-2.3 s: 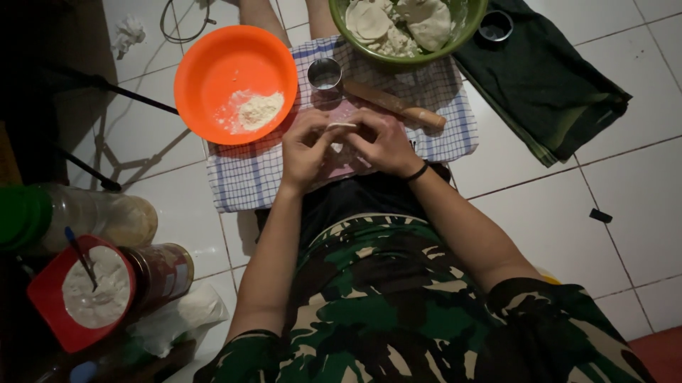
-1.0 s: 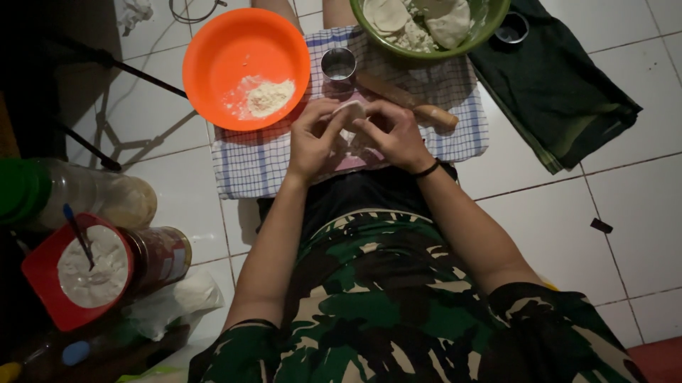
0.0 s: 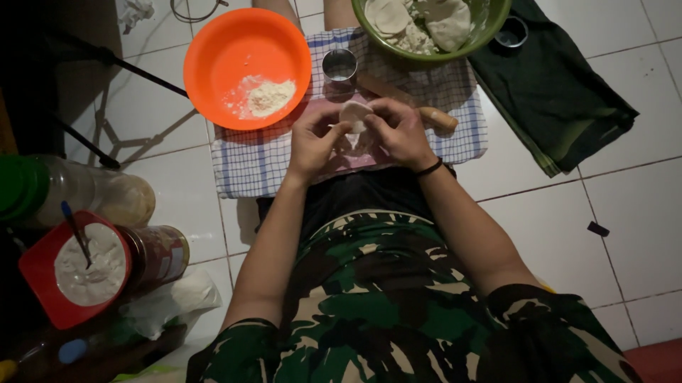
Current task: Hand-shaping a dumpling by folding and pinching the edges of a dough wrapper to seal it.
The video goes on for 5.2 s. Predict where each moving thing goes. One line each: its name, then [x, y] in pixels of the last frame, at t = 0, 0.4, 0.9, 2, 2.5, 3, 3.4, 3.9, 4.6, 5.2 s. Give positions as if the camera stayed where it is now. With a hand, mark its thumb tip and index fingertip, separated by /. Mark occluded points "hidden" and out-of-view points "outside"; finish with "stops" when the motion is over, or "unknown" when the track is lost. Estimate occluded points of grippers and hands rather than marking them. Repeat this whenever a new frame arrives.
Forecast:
right hand: [362, 118]/[361, 110] [357, 121]/[355, 111] [359, 115]/[356, 96] [355, 121]/[356, 116] [354, 125]/[355, 115] [354, 118]/[351, 105] [358, 124]/[358, 125] [347, 136]/[349, 106] [349, 133]/[353, 110] [352, 132]/[354, 108]

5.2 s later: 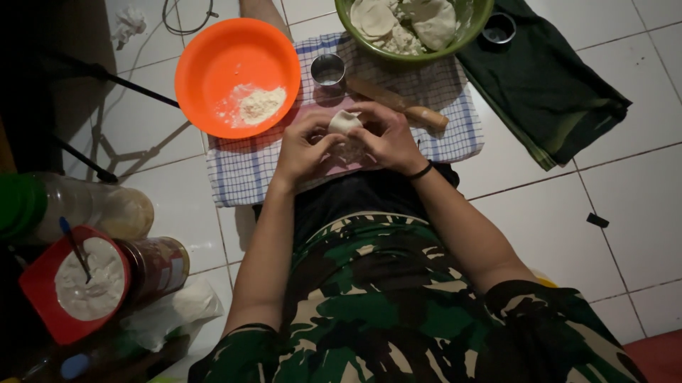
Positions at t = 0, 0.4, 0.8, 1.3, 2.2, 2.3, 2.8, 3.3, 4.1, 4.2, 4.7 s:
left hand: [343, 131]/[337, 116] [342, 134]/[337, 119] [344, 128]/[341, 126] [340, 135]/[334, 123] [342, 135]/[339, 131] [337, 132]/[334, 132] [348, 144]/[345, 130] [334, 127]/[332, 113] [338, 127]/[335, 116] [329, 121]/[327, 112] [344, 136]/[340, 116]
right hand: [344, 133]/[344, 109] [346, 130]/[344, 96] [342, 137]/[339, 109] [346, 135]/[347, 131] [350, 122]/[351, 122] [348, 125]/[347, 117] [359, 114]/[355, 110] [346, 124]/[346, 112] [345, 129]/[348, 116] [338, 139]/[343, 110] [360, 117]/[361, 113]

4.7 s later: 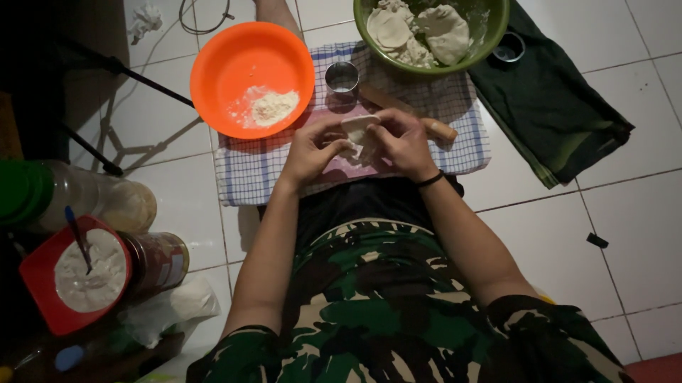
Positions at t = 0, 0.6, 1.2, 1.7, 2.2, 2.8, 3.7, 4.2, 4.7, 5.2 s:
left hand: [354, 143]/[351, 123] [345, 137]/[344, 126] [343, 136]/[341, 134] [357, 145]/[356, 132] [352, 133]/[352, 127] [348, 134]/[348, 130] [345, 130]/[337, 112] [349, 135]/[347, 127] [354, 139]/[344, 107] [358, 148]/[354, 121]
right hand: [370, 125]/[371, 121] [356, 141]/[357, 136] [355, 137]/[356, 121] [358, 132]/[356, 120] [357, 139]/[360, 130] [360, 133]/[361, 123] [351, 140]/[355, 127] [353, 138]/[357, 136] [355, 130]/[356, 123] [363, 131]/[363, 129]

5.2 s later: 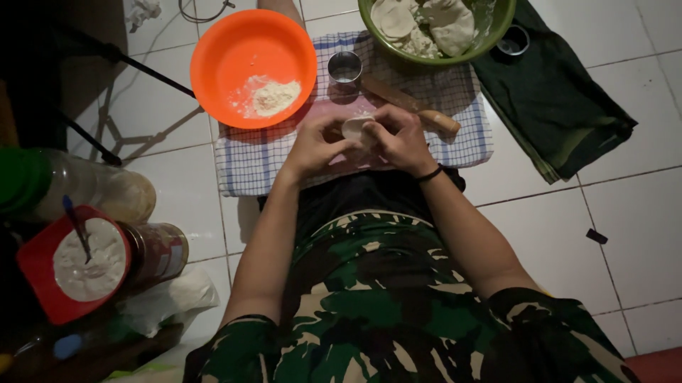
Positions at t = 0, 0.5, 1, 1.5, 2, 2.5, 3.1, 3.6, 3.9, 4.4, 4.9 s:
white dough dumpling wrapper: [357, 129] [352, 123] [352, 123] [355, 121] [352, 128] [352, 116] [352, 123] [354, 123] [358, 128] [356, 120] [353, 114]
left hand: [360, 142]/[357, 115] [351, 132]/[348, 125] [348, 124]/[347, 114] [353, 132]/[348, 108] [349, 125]/[347, 113] [346, 120]/[339, 99] [345, 122]/[345, 104] [349, 123]/[347, 109] [354, 130]/[354, 119] [350, 124]/[340, 91] [347, 108]/[339, 89]
right hand: [365, 126]/[366, 123] [358, 134]/[359, 120] [352, 136]/[355, 111] [363, 121]/[360, 121] [356, 134]/[358, 125] [361, 124]/[362, 114] [360, 128]/[362, 126] [361, 127]/[358, 104] [362, 127]/[362, 125] [363, 122]/[366, 110] [359, 125]/[362, 117]

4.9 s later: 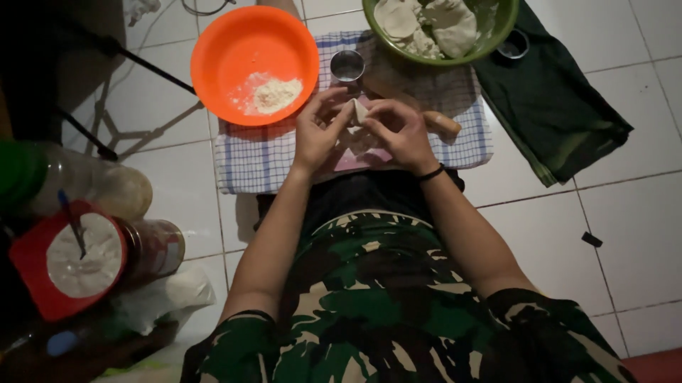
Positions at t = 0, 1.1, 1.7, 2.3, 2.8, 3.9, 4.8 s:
white dough dumpling wrapper: [358, 112] [360, 121] [357, 128] [365, 118] [365, 120] [366, 109] [365, 112]
left hand: [352, 105]/[344, 86] [359, 117]/[360, 113] [365, 124]/[363, 127] [371, 131]/[363, 108] [366, 131]/[362, 122] [360, 119]/[359, 104] [359, 122]/[361, 102]
right hand: [363, 123]/[367, 115] [361, 132]/[359, 123] [364, 141]/[359, 134] [367, 127]/[363, 125] [365, 133]/[362, 120] [368, 125]/[366, 112] [367, 123]/[366, 112]

